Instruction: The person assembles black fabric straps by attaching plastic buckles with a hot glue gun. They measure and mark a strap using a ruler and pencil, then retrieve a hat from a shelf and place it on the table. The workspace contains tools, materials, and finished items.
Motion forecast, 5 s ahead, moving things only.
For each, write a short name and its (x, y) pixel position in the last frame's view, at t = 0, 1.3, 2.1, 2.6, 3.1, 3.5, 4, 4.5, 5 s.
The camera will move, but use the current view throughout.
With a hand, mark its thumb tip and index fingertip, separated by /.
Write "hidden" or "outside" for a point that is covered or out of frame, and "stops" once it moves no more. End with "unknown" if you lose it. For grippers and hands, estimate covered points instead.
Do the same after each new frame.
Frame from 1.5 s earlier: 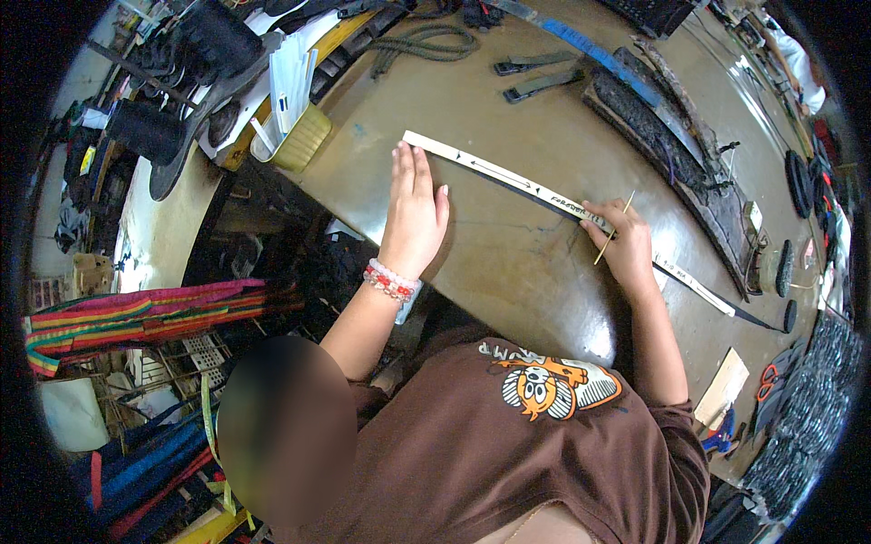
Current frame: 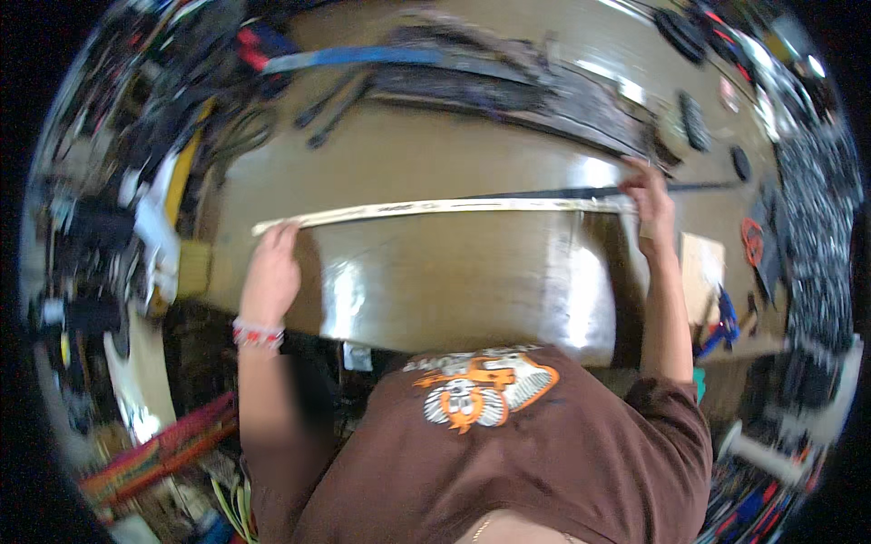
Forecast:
long cream ruler with markings: (470, 205) (442, 206) (442, 206) (442, 206) (442, 206) (442, 206) (442, 206) (483, 205) (469, 204)
thin yellow pencil: hidden (294, 213) (386, 184) (373, 191) (367, 195) (437, 188) (540, 147) (652, 216) (630, 204)
left hand: (281, 255)/(290, 223) (303, 261)/(309, 229) (311, 249)/(351, 212) (311, 249)/(349, 212) (309, 248)/(348, 211) (306, 244)/(345, 214) (406, 243)/(420, 218) (380, 241)/(409, 208) (389, 242)/(409, 210)
right hand: (624, 185)/(618, 174) (303, 223)/(299, 215) (383, 204)/(382, 199) (378, 207)/(375, 205) (376, 202)/(374, 196) (430, 203)/(433, 198) (512, 159)/(510, 157) (644, 220)/(644, 206) (625, 198)/(628, 180)

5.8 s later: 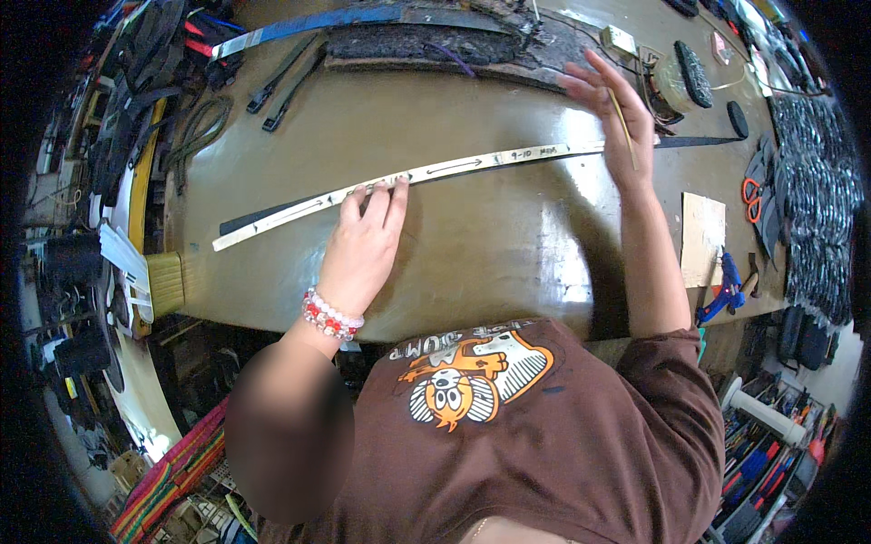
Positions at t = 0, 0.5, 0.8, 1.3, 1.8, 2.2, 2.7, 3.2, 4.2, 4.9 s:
thin yellow pencil: (622, 128) (430, 145) (418, 146) (406, 167) (546, 69) (532, 129) (497, 132) (486, 136) (574, 163) (583, 133)
left hand: (380, 224)/(399, 180) (389, 227)/(404, 180) (391, 227)/(405, 181) (388, 228)/(402, 184) (381, 220)/(405, 176) (402, 199)/(470, 160) (408, 190)/(477, 157) (409, 193)/(474, 161) (428, 167)/(470, 156) (522, 181)/(549, 151)
right hand: (581, 95)/(572, 62) (421, 167)/(417, 159) (420, 173)/(417, 169) (415, 179)/(409, 174) (502, 96)/(504, 93) (508, 147)/(506, 138) (494, 157)/(496, 150) (491, 154)/(493, 149) (559, 155)/(559, 145) (566, 137)/(559, 118)

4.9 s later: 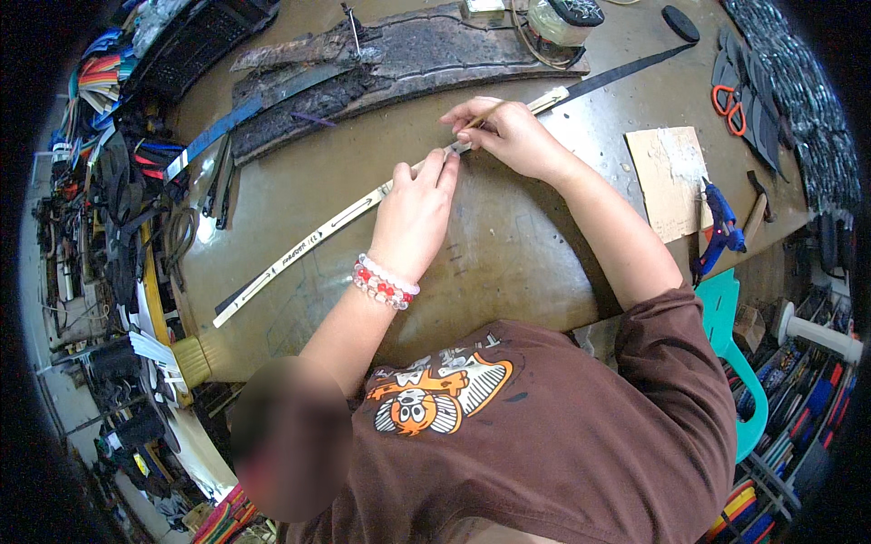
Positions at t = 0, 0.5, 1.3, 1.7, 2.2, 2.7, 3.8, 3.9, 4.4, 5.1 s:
long cream ruler with markings: (357, 209) (357, 209) (357, 209) (357, 209) (357, 209) (357, 209) (356, 218) (354, 226) (379, 231) (379, 231)
thin yellow pencil: (479, 120) (460, 123) (444, 127) (570, 121) (569, 124) (585, 83) (615, 85) (617, 84) (555, 96) hidden
black fabric strap length: (361, 215) (361, 215) (361, 215) (361, 215) (361, 215) (361, 215) (361, 215) (361, 215) (310, 234) (346, 37)
left hand: (431, 195)/(450, 154) (434, 199)/(447, 156) (434, 203)/(447, 155) (433, 185)/(443, 157) (535, 130)/(534, 122) (530, 130)/(541, 104) (533, 147)/(545, 125) (534, 156)/(547, 135) (480, 113)/(468, 100) (353, 28)/(348, 35)
right hand: (462, 132)/(446, 117) (461, 145)/(459, 134) (454, 143)/(456, 136) (556, 102)/(547, 91) (555, 105)/(547, 97) (575, 91)/(569, 74) (587, 83)/(591, 83) (595, 75)/(599, 78) (524, 100)/(520, 86) (391, 15)/(407, 25)

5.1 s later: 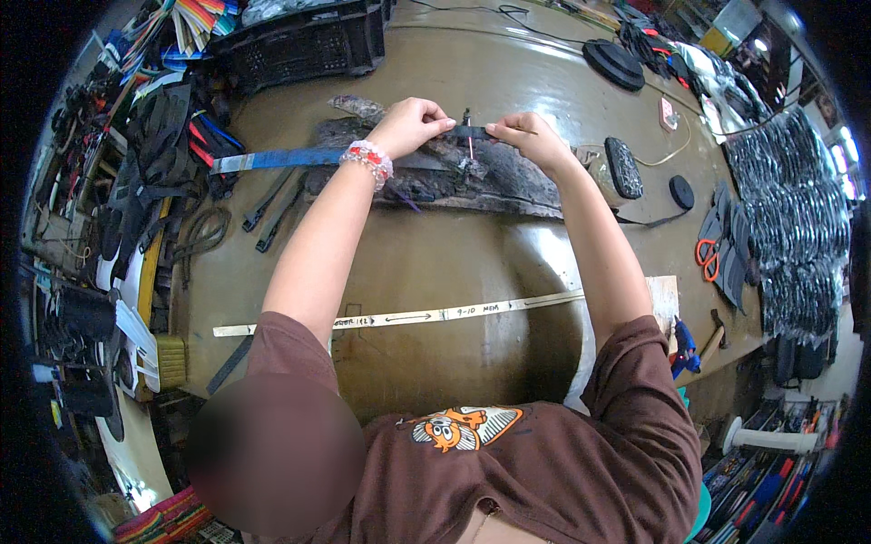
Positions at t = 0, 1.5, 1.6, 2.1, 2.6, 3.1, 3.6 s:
long cream ruler with markings: (411, 317) (411, 317) (411, 317) (411, 317) (411, 317) (441, 315) (428, 261)
thin yellow pencil: hidden hidden hidden (462, 263) (278, 286) (405, 338) (407, 279)
black fabric strap length: (446, 132) (372, 124) (356, 137) (332, 153) stops
black strap with coiled end: (656, 223) (675, 233) (675, 233) (536, 259) (430, 275) (423, 278) (423, 278)
left hand: (453, 126)/(442, 128) (243, 202)/(237, 214) (251, 195)/(243, 196) (397, 385)/(398, 369) (259, 342)/(248, 323) (252, 344)/(248, 340) (254, 301)/(252, 290)
right hand: (487, 130)/(493, 143) (508, 47)/(509, 54) (509, 109)/(515, 112) (439, 271)/(439, 262) (275, 296)/(275, 286) (389, 343)/(373, 318) (391, 283)/(382, 268)

